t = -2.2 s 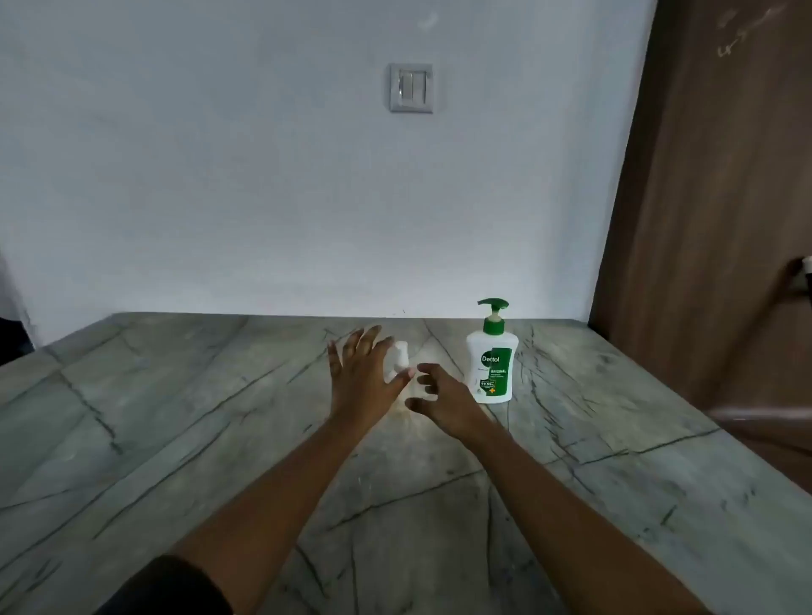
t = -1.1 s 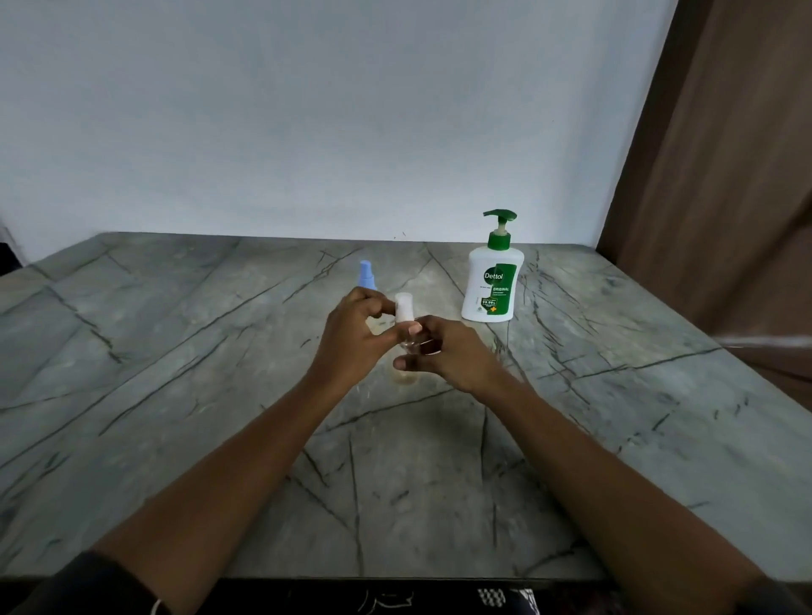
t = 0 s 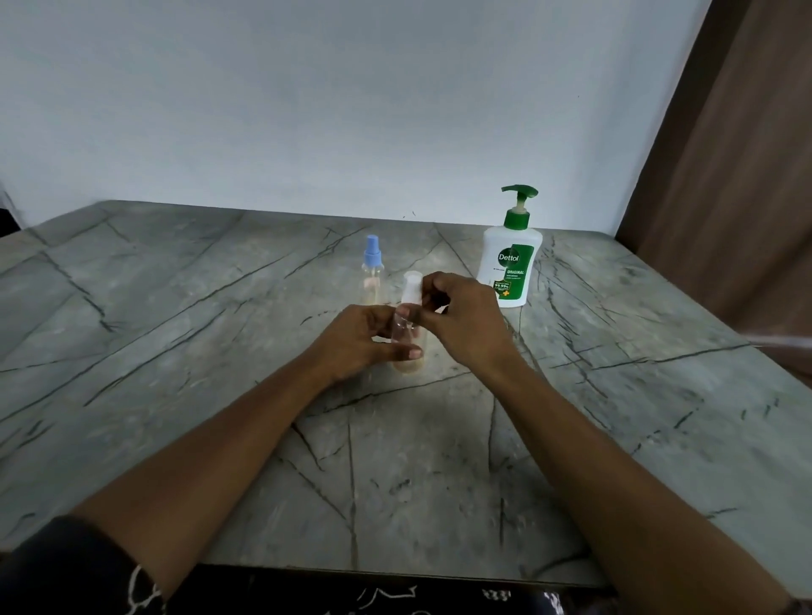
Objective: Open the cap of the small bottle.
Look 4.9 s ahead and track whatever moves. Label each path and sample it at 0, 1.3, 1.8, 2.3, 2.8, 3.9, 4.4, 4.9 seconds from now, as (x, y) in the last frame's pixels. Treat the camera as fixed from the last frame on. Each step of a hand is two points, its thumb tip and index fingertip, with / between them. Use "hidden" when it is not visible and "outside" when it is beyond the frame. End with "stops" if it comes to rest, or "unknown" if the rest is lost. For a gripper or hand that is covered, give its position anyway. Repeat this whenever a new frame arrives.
small clear plastic bottle: (407, 346) (409, 348) (411, 330) (412, 323) (411, 325) (409, 321) stops
white spray cap with tube: (411, 290) (412, 290) (415, 274) (416, 268) (416, 271) (450, 231) (490, 230) (501, 275)
left hand: (419, 351)/(421, 326) (422, 350)/(419, 326) (428, 328)/(423, 301) (427, 325)/(415, 296) (428, 326)/(415, 301) stops
right hand: (401, 307)/(412, 295) (393, 306)/(420, 295) (398, 291)/(420, 277) (398, 285)/(425, 263) (400, 289)/(414, 262) (432, 255)/(438, 230) (474, 240)/(478, 236) (493, 273)/(493, 272)

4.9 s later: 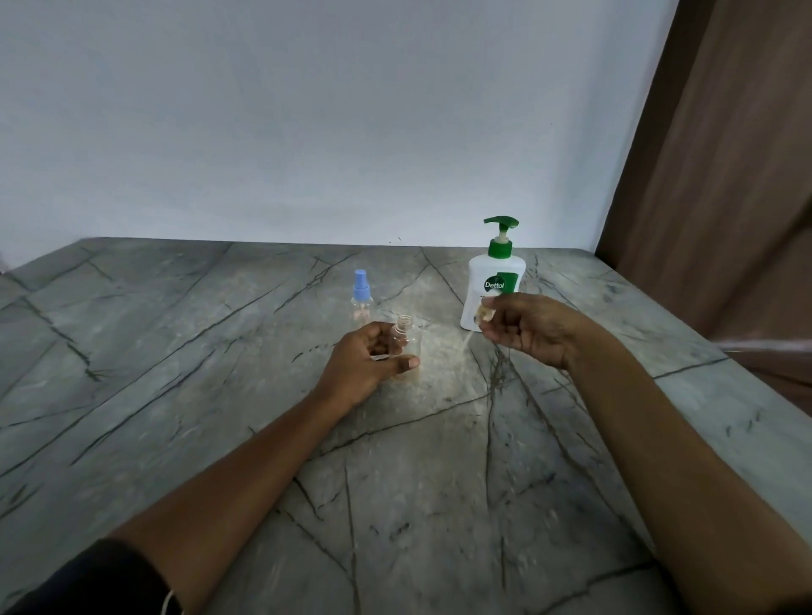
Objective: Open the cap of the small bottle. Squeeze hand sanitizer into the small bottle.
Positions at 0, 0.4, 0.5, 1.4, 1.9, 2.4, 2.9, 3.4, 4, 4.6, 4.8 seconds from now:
small clear plastic bottle: (402, 349) (404, 348) (405, 348) (403, 349) (402, 349) (377, 357) (361, 378) (351, 336) (380, 319) (389, 308) (386, 308)
white spray cap with tube: (488, 308) (496, 376) (501, 379) (489, 382) stops
white and green Dettol pump bottle: (494, 292) (494, 292) (494, 292) (494, 292) (492, 295) (448, 300) (438, 369) (433, 378) (436, 369) (440, 365) (440, 364)
left hand: (417, 362)/(404, 336) (417, 362)/(404, 336) (418, 363)/(405, 335) (417, 362)/(404, 335) (415, 363)/(404, 333) (388, 370)/(383, 340) (371, 400)/(366, 363) (373, 353)/(362, 313) (398, 334)/(386, 295) (405, 323)/(395, 279) (402, 325)/(395, 282)
right hand: (480, 305)/(480, 303) (488, 385)/(494, 373) (491, 388)/(499, 376) (492, 295)/(530, 269) (486, 300)/(502, 279) (446, 308)/(449, 272) (443, 379)/(438, 334) (456, 274)/(454, 255) (453, 272)/(445, 257) (451, 274)/(444, 265) (454, 274)/(442, 265)

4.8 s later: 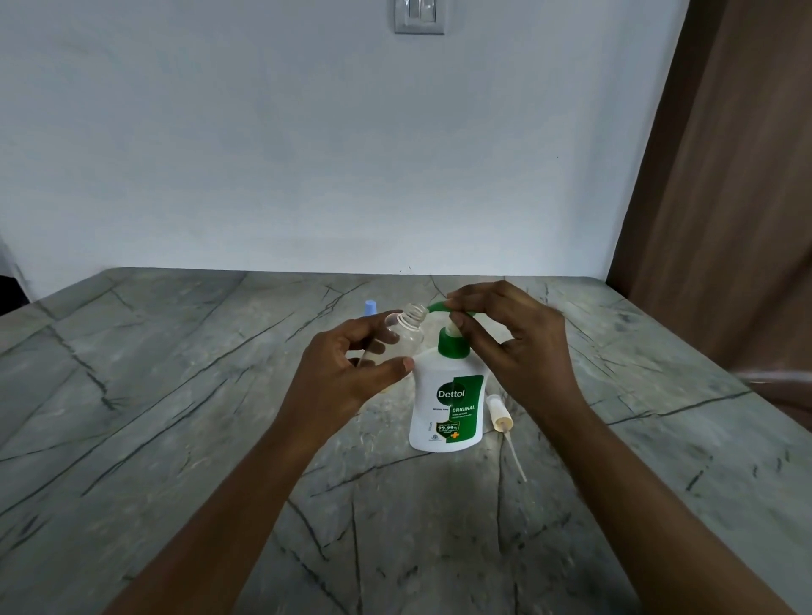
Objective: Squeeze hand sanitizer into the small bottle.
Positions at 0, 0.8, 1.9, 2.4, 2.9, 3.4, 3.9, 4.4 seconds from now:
left hand: (411, 358)/(404, 315) (415, 358)/(400, 310) (409, 358)/(390, 301) (411, 355)/(392, 294) (429, 362)/(403, 305) (429, 367)/(408, 316) stops
right hand: (462, 308)/(450, 299) (444, 338)/(447, 298) (446, 334)/(443, 298) (454, 334)/(444, 301) (458, 340)/(446, 312) (459, 338)/(446, 316) (465, 329)/(445, 309) (462, 328)/(444, 314)

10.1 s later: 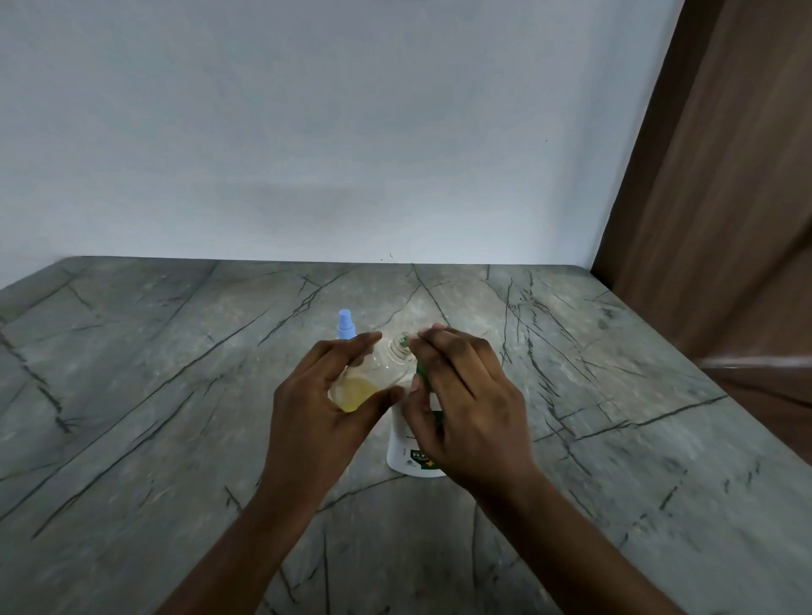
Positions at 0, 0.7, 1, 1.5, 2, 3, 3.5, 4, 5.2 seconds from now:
right hand: (418, 366)/(418, 334) (411, 370)/(417, 338) (413, 379)/(416, 349) (411, 375)/(417, 338) (411, 378)/(417, 341) (404, 385)/(416, 338) (410, 377)/(416, 341) (408, 385)/(416, 351) (411, 374)/(415, 339)

